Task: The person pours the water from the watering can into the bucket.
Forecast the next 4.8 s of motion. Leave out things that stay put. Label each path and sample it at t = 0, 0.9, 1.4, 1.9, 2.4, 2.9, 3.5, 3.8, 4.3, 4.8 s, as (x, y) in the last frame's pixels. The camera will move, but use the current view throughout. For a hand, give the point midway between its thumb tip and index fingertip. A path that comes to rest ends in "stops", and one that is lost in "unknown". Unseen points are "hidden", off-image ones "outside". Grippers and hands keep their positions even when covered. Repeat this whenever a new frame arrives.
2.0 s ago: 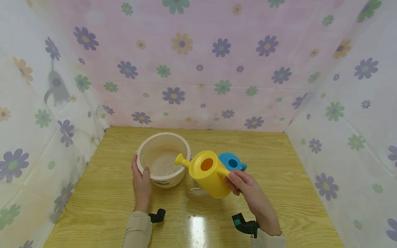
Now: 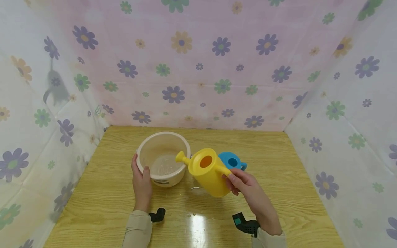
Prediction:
yellow watering can: (210, 172) (211, 171) (210, 170) (209, 169) (209, 168) (206, 165) (205, 164) (203, 162) (200, 161) (199, 157)
right hand: (231, 178) (232, 175) (230, 174) (230, 173) (230, 171) (227, 170) (224, 168) (222, 167) (219, 163) (219, 159)

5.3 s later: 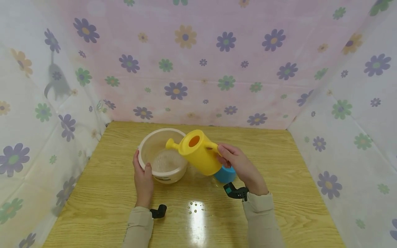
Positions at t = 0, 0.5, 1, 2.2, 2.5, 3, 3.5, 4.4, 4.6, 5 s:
yellow watering can: (201, 152) (198, 151) (196, 149) (195, 148) (195, 147) (193, 147) (192, 147) (189, 146) stops
right hand: (220, 151) (214, 150) (210, 145) (209, 142) (209, 142) (207, 141) (206, 141) (200, 138) stops

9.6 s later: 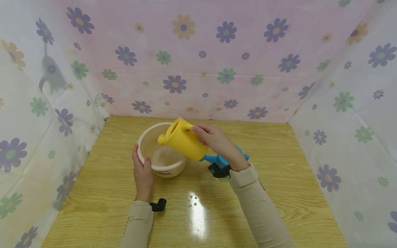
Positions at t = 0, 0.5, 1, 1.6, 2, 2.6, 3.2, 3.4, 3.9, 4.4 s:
yellow watering can: (187, 140) (187, 139) (187, 139) (188, 139) (189, 139) (190, 141) (193, 150) (196, 155) (205, 166) (212, 173)
right hand: (196, 132) (195, 132) (196, 131) (196, 130) (198, 132) (203, 139) (211, 147) (217, 155) (230, 168) (239, 176)

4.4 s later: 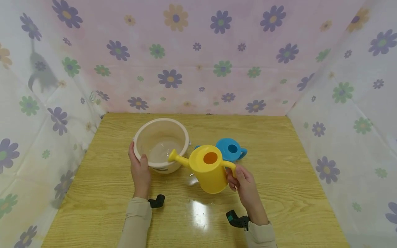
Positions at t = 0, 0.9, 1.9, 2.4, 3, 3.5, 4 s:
yellow watering can: (209, 169) (221, 160) (239, 121) (237, 125) (232, 133) (226, 131) (223, 130)
right hand: (236, 171) (252, 164) (265, 123) (260, 127) (253, 137) (244, 133) (240, 130)

